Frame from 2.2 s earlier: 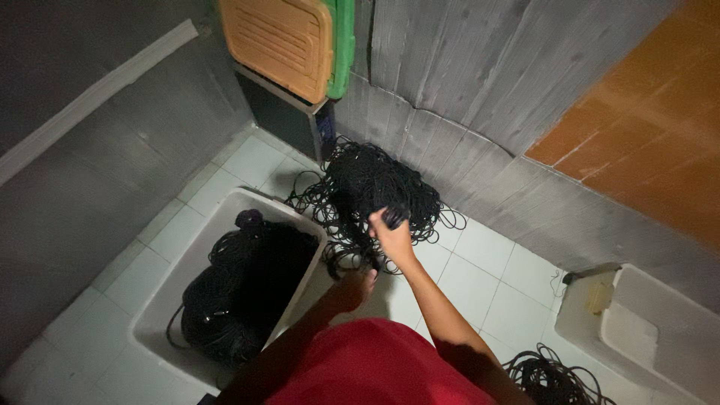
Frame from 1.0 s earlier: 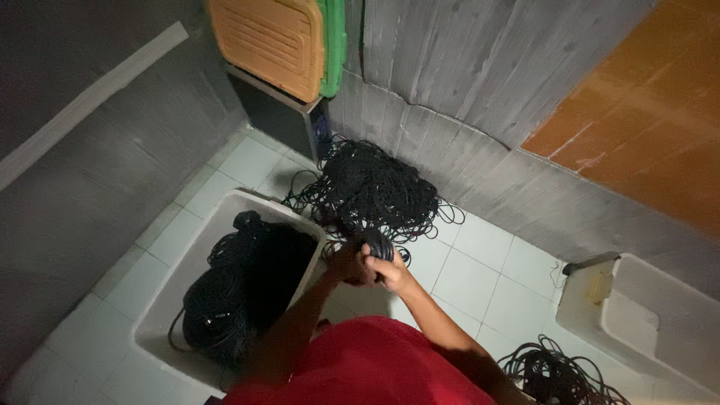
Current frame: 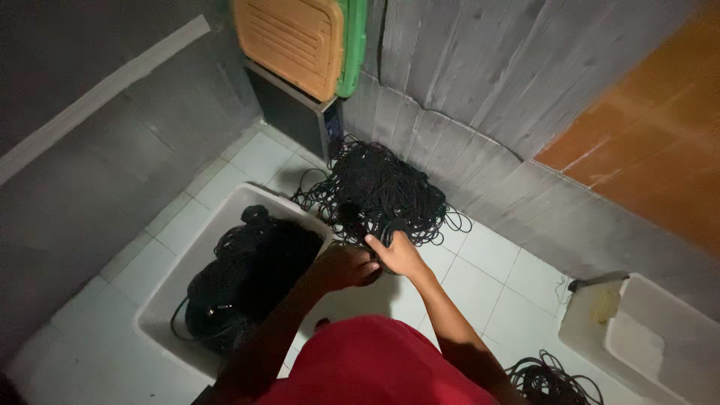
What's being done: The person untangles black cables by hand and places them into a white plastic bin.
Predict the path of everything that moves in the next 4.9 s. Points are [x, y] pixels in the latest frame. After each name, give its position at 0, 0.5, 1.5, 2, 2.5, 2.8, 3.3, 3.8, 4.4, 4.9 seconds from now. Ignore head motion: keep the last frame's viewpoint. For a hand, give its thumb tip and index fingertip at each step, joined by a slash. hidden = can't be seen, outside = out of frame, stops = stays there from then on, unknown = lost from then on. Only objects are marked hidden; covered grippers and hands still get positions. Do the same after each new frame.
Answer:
coiled black cable: [393, 231] [373, 269] [419, 216] [408, 244] [384, 263] [374, 275] [376, 249] [394, 221] [384, 255] [375, 273]
left hand: [374, 269]/[361, 267] [369, 237]/[371, 230] [362, 297]/[358, 295] [369, 282]/[366, 277] [383, 273]/[366, 272] [373, 254]/[374, 251] [365, 251]/[362, 253] [359, 269]/[363, 260] [377, 275]/[367, 270] [366, 244]/[375, 251]
right hand: [370, 236]/[379, 249] [377, 254]/[359, 266] [398, 217]/[399, 221] [402, 239]/[401, 247] [386, 244]/[374, 257] [375, 273]/[364, 284] [366, 259]/[361, 251] [377, 224]/[377, 236] [374, 249]/[368, 259] [370, 270]/[360, 272]

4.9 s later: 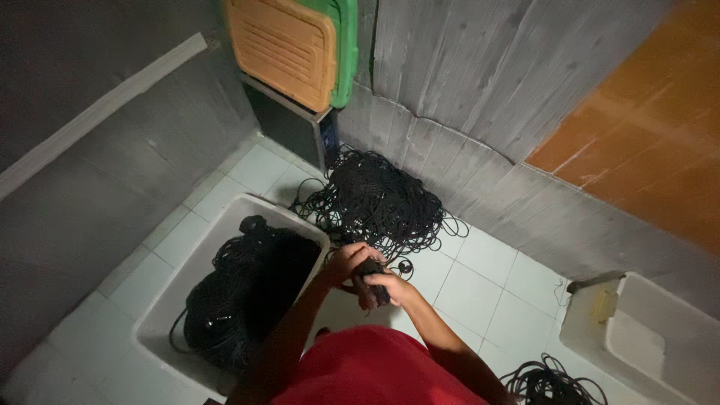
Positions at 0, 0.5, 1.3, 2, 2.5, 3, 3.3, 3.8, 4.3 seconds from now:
coiled black cable: [374, 281] [367, 278] [379, 248] [400, 219] [373, 275] [366, 275] [369, 273] [395, 235] [408, 219]
left hand: [365, 252]/[373, 260] [367, 259]/[368, 256] [365, 264]/[362, 271] [381, 305]/[364, 304] [369, 271]/[364, 262] [364, 237]/[357, 245] [361, 247]/[359, 257] [359, 289]/[355, 291] [359, 310]/[356, 310]
right hand: [368, 278]/[359, 281] [356, 293]/[353, 296] [372, 259]/[370, 264] [381, 221]/[382, 226] [380, 256]/[362, 272] [365, 296]/[358, 292] [370, 282]/[361, 270] [388, 243]/[382, 240] [384, 224]/[387, 228]

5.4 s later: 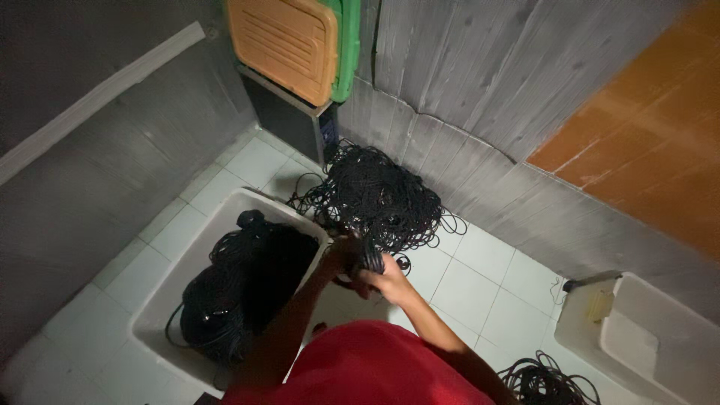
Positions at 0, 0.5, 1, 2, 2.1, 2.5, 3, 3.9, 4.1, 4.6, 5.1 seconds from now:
coiled black cable: [370, 258] [396, 215] [380, 250] [392, 229] [402, 220] [393, 222] [360, 276] [394, 220] [397, 216] [379, 242] [364, 273]
left hand: [357, 250]/[356, 247] [359, 284]/[355, 284] [365, 267]/[345, 270] [366, 270]/[360, 274] [364, 280]/[358, 282] [364, 280]/[357, 281] [363, 232]/[350, 239] [368, 278]/[367, 277] [371, 286]/[365, 286] [379, 283]/[370, 273] [373, 236]/[356, 241]
right hand: [360, 275]/[358, 275] [374, 223]/[375, 223] [365, 254]/[360, 272] [378, 237]/[374, 239] [384, 226]/[381, 228] [369, 230]/[375, 233] [364, 276]/[354, 280] [377, 229]/[373, 229] [374, 225]/[373, 223] [363, 249]/[367, 260] [365, 287]/[357, 290]

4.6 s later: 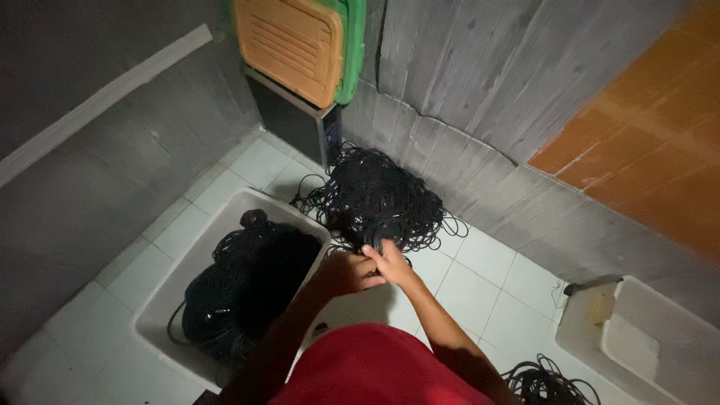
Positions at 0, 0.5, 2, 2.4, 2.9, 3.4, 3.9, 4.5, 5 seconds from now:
coiled black cable: [380, 240] [366, 269] [376, 266] [363, 274] [380, 256] [397, 232] [381, 229] [370, 272] [387, 265]
left hand: [380, 280]/[372, 270] [374, 233]/[358, 238] [377, 267]/[367, 257] [370, 219]/[361, 228] [371, 262]/[366, 268] [369, 269]/[365, 274] [364, 290]/[359, 290] [365, 238]/[351, 242] [382, 252]/[381, 245]
right hand: [365, 246]/[368, 258] [367, 283]/[358, 286] [376, 249]/[365, 270] [363, 295]/[354, 288] [374, 272]/[367, 269] [383, 240]/[377, 239] [357, 234]/[358, 234] [376, 244]/[358, 255] [385, 276]/[376, 277]

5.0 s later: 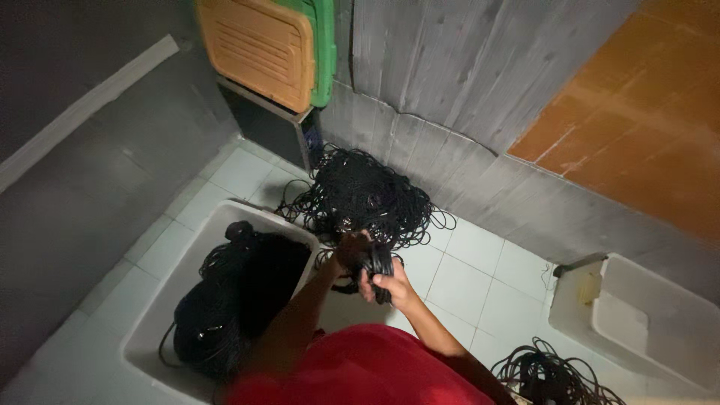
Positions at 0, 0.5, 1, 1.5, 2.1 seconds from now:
coiled black cable: [378, 266] [384, 243] [371, 221] [366, 240] [361, 283]
left hand: [373, 252]/[372, 245] [343, 278]/[338, 275] [353, 299]/[347, 295] [355, 279]/[346, 275] [350, 225]/[349, 243]
right hand: [376, 278]/[367, 279] [381, 246]/[370, 246] [349, 231]/[346, 234] [344, 253]/[357, 259] [363, 294]/[343, 275]

